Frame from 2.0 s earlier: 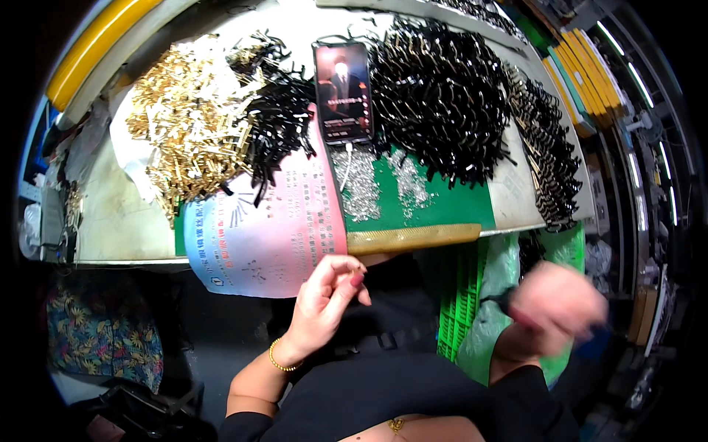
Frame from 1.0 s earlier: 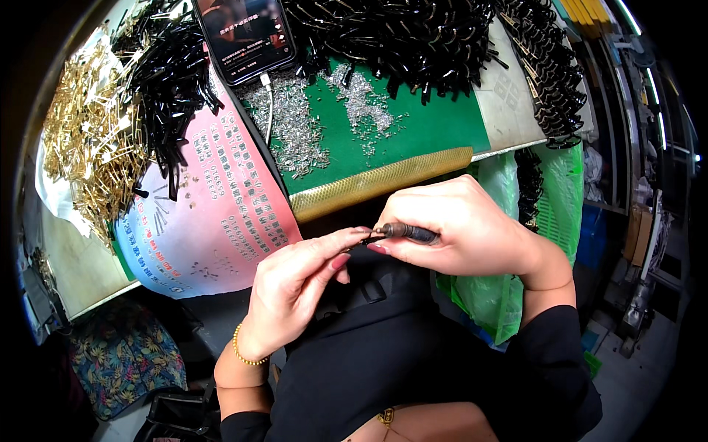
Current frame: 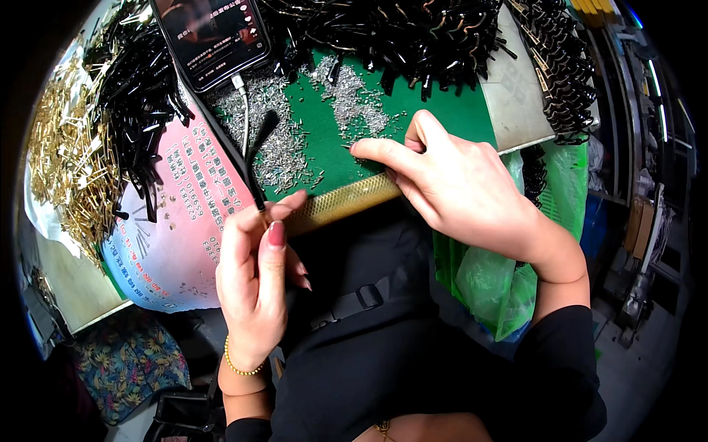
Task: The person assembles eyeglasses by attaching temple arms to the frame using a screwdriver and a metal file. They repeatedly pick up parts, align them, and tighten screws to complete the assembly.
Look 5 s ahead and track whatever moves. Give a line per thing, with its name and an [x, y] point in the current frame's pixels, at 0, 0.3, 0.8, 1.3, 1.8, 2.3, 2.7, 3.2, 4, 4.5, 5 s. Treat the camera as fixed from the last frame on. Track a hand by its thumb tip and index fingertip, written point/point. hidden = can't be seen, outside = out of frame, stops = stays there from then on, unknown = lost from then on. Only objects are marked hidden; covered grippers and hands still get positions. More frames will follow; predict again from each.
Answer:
black electric screwdriver: hidden hidden hidden [389, 243] [200, 160] [140, 130] [193, 161] [455, 209] [438, 205] [428, 215] [418, 225]
black temple arm: [250, 155] [239, 152] [274, 135] [289, 131] [115, 207] [125, 208] [147, 266] [208, 360] [349, 334] [313, 278] [279, 300]
gold metal temple piece: [264, 219] [254, 217] [269, 195] [278, 194] [140, 240] hidden hidden hidden hidden hidden hidden
black temple arm: hidden hidden hidden hidden hidden hidden hidden [462, 197] [418, 192] [284, 129] [278, 139]
gold metal temple piece: hidden hidden hidden hidden hidden hidden hidden hidden [354, 238] [318, 220] [282, 201]
left hand: [273, 226]/[278, 212] [262, 222]/[272, 201] [273, 208]/[286, 191] [284, 207]/[282, 184] [152, 245]/[144, 218] [125, 217]/[112, 214] [91, 189]/[82, 173] [147, 255]/[146, 236] [347, 249]/[349, 237] [297, 201]/[299, 187] [284, 209]/[291, 187]
right hand: [409, 175]/[370, 147] [410, 174]/[370, 146] [403, 175]/[361, 148] [338, 220]/[307, 179] [233, 180]/[215, 148] [180, 133]/[173, 123] [208, 169]/[205, 148] [380, 227]/[397, 211] [384, 217]/[395, 210] [410, 180]/[384, 153] [409, 178]/[371, 149]

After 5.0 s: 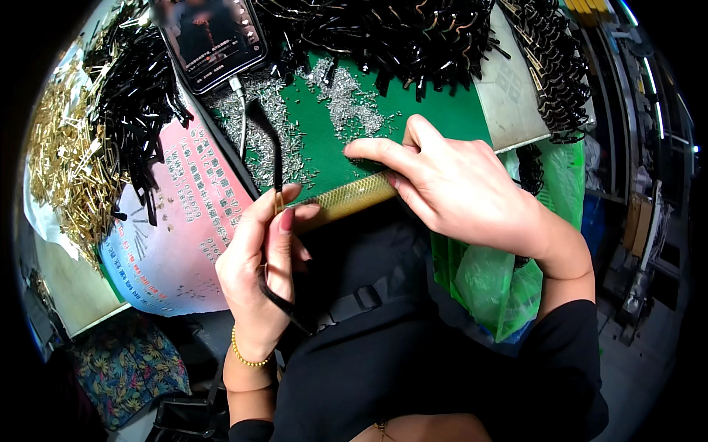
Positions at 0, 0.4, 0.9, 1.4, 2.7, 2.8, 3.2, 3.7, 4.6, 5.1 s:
black electric screwdriver: [414, 224] [406, 232] [417, 248] [519, 7] [339, 245] [362, 202] hidden hidden [326, 197] hidden
black temple arm: [277, 301] [299, 278] [337, 272] [158, 288] [209, 284] [216, 259] [178, 315] [127, 202] [234, 181] [217, 179]
black temple arm: [274, 141] [288, 135] [311, 146] [121, 190] [180, 176] [188, 141] [100, 219] [93, 161] [168, 167] [152, 173]
gold metal temple piece: [279, 202] [285, 194] hidden hidden hidden hidden [146, 217] [172, 204] [219, 185] [214, 188]
black eyeglass frame: hidden hidden hidden hidden [246, 257] [241, 245] [234, 227] [237, 230] [275, 275] [277, 272]
left hand: [281, 210]/[288, 189] [289, 206]/[291, 181] [290, 208]/[290, 177] [172, 223]/[176, 195] [189, 218]/[193, 203] [189, 202]/[190, 185] [157, 224]/[162, 196] [164, 172]/[166, 152] [227, 207]/[230, 194] [220, 204]/[221, 190]
right hand: [404, 179]/[366, 150] [357, 218]/[318, 177] [353, 227]/[340, 186] [510, 5]/outside [324, 253]/[306, 219] [362, 220]/[341, 187] [383, 200]/[336, 173] [379, 195]/[317, 170] [340, 222]/[279, 206] [337, 218]/[269, 207]

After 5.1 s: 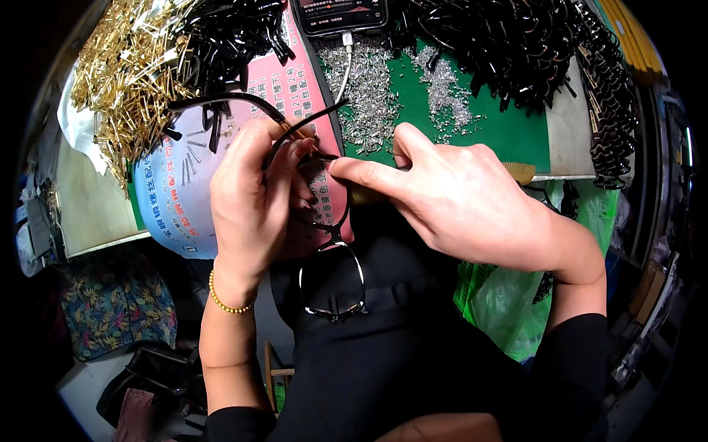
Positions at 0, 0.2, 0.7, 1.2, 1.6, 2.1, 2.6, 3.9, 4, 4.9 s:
black electric screwdriver: hidden hidden hidden hidden [400, 164] [406, 161] [403, 141] [509, 191] [506, 189] [503, 181]
black temple arm: [301, 124] [313, 119] [338, 125] [308, 106] [306, 106] [314, 99] hidden [233, 273] [232, 270] hidden
gold metal temple piece: hidden hidden hidden hidden hidden hidden hidden [281, 231] [281, 229] [296, 202]
black temple arm: [232, 96] [248, 106] [277, 122] [255, 84] [251, 76] [271, 65] [219, 73] [167, 10] [167, 12] [141, 35]
gold metal temple piece: [294, 131] [301, 134] [303, 130] [304, 126] [302, 127] hidden hidden [246, 19] [245, 21] [228, 29]
black eyeglass frame: [336, 234] [339, 236] [341, 241] [338, 230] [331, 240] [334, 240] [321, 168] [293, 110] [293, 111] [285, 118]
left hand: [295, 150]/[303, 136] [301, 150]/[307, 134] [303, 151]/[300, 136] [301, 140]/[301, 130] [305, 143]/[310, 129] [310, 140]/[311, 128] [262, 92]/[271, 78] [301, 212]/[290, 212] [298, 212]/[287, 211] [297, 205]/[288, 208]
right hand: [409, 197]/[348, 166] [410, 198]/[351, 168] [412, 241]/[344, 226] [397, 238]/[342, 216] [404, 184]/[339, 159] [393, 175]/[340, 150] [433, 160]/[397, 130] [395, 212]/[326, 186] [393, 210]/[324, 185] [386, 207]/[327, 185]

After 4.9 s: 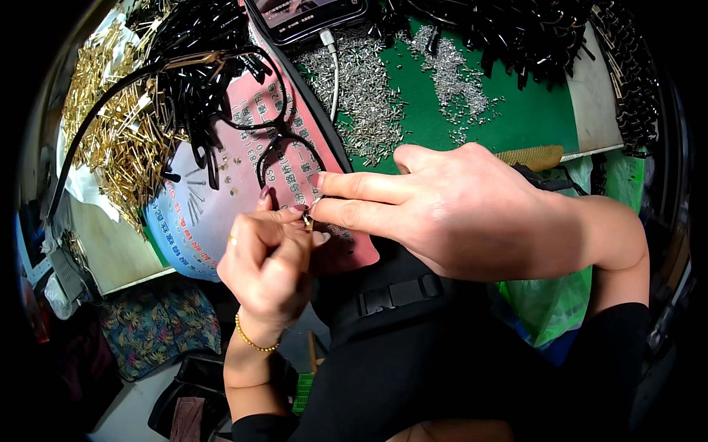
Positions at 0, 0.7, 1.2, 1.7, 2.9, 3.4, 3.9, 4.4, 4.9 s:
black electric screwdriver: [529, 178] [535, 172] [531, 168] [512, 166] [590, 148] [572, 194] [523, 210] [500, 166] hidden
black temple arm: hidden [280, 334] [292, 327] [269, 327] [96, 259] stops
gold metal temple piece: [308, 223] [310, 218] [307, 255] [305, 230] hidden hidden hidden hidden hidden
black temple arm: [97, 105] [97, 119] [143, 74] [110, 108] [92, 209] stops
black eyeglass frame: [282, 129] [282, 124] [283, 125] [285, 126] [113, 271] stops
black temple arm: hidden hidden hidden hidden [559, 127] [564, 189] [517, 184] [364, 132] [372, 106]
gold metal temple piece: hidden hidden hidden hidden hidden [195, 204] [416, 218] [370, 204] [382, 183]
left hand: [309, 224]/[299, 233] [291, 224]/[303, 222] [311, 228]/[310, 226] [306, 225]/[299, 231] [170, 146]/[166, 144] [184, 223]/[177, 223] [399, 234]/[414, 209] [380, 212]/[386, 184] [395, 190]/[408, 181]
right hand: [403, 216]/[334, 205] [404, 216]/[340, 203] [409, 212]/[345, 205] [371, 229]/[330, 192] [544, 135]/[538, 119] [521, 195]/[524, 180] [469, 198]/[455, 186] [504, 175]/[490, 142] [502, 168]/[469, 135]

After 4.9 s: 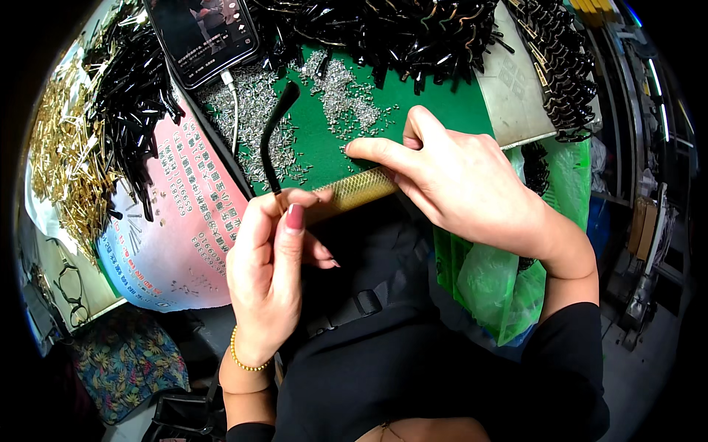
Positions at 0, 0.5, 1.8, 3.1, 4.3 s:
black temple arm: [267, 135] [261, 136] [100, 228] [185, 260] [230, 254]
gold metal temple piece: [281, 204] [268, 202] [165, 248] hidden hidden
black temple arm: hidden hidden hidden [388, 194] [245, 139]
gold metal temple piece: hidden hidden hidden [272, 219] [263, 201]
left hand: [291, 209]/[308, 199] [275, 209]/[289, 196] [151, 244]/[143, 223] [254, 222]/[247, 213] [263, 212]/[270, 192]
right hand: [406, 174]/[367, 147] [401, 171]/[363, 143] [154, 124]/[137, 108] [340, 206]/[357, 197] [405, 178]/[365, 150]

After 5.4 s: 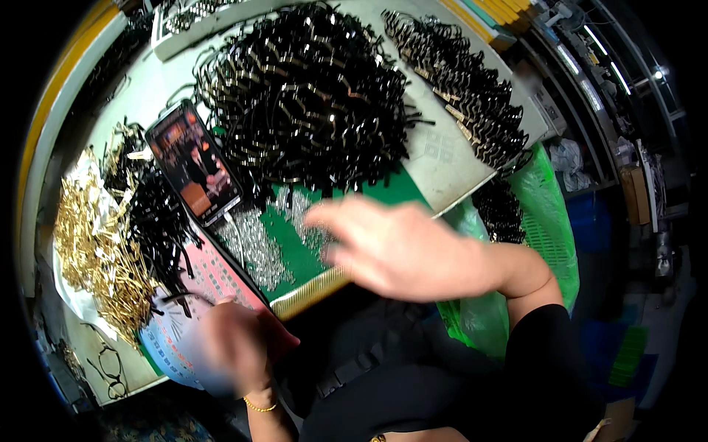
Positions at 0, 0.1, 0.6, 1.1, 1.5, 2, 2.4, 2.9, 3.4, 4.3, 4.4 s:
black electric screwdriver: hidden hidden hidden [329, 321] hidden hidden hidden hidden [306, 287] hidden hidden
black temple arm: hidden hidden hidden [215, 337] [211, 315] [263, 348] [171, 349] [209, 287] [224, 284] [238, 267] [260, 269]
black temple arm: [183, 296] [169, 290] [165, 286] [200, 281] [202, 243] [271, 294] [132, 318] [170, 280] [181, 285] [192, 275] [256, 293]
gold metal temple piece: hidden hidden [207, 303] [209, 290] [212, 278] [202, 295] [194, 310] [217, 290] [234, 293] hidden hidden
black eyeglass frame: hidden hidden hidden [247, 297] [253, 298] [249, 296] [246, 301] [273, 345] stops
left hand: [242, 316]/[236, 302] [233, 320]/[219, 304] [222, 313]/[210, 296] [212, 308]/[214, 297] [215, 289]/[217, 274] [260, 309]/[264, 294] [187, 308]/[192, 293] [222, 299]/[220, 286] [230, 301]/[228, 287] [238, 301]/[234, 287] [239, 296]/[235, 285]
right hand: [336, 255]/[325, 219] [355, 104]/[363, 90] [340, 39]/[356, 21] [313, 348]/[310, 322] [329, 277]/[290, 263] [357, 264]/[320, 255] [349, 264]/[316, 253] [340, 301]/[276, 301] [324, 297]/[270, 302] stops

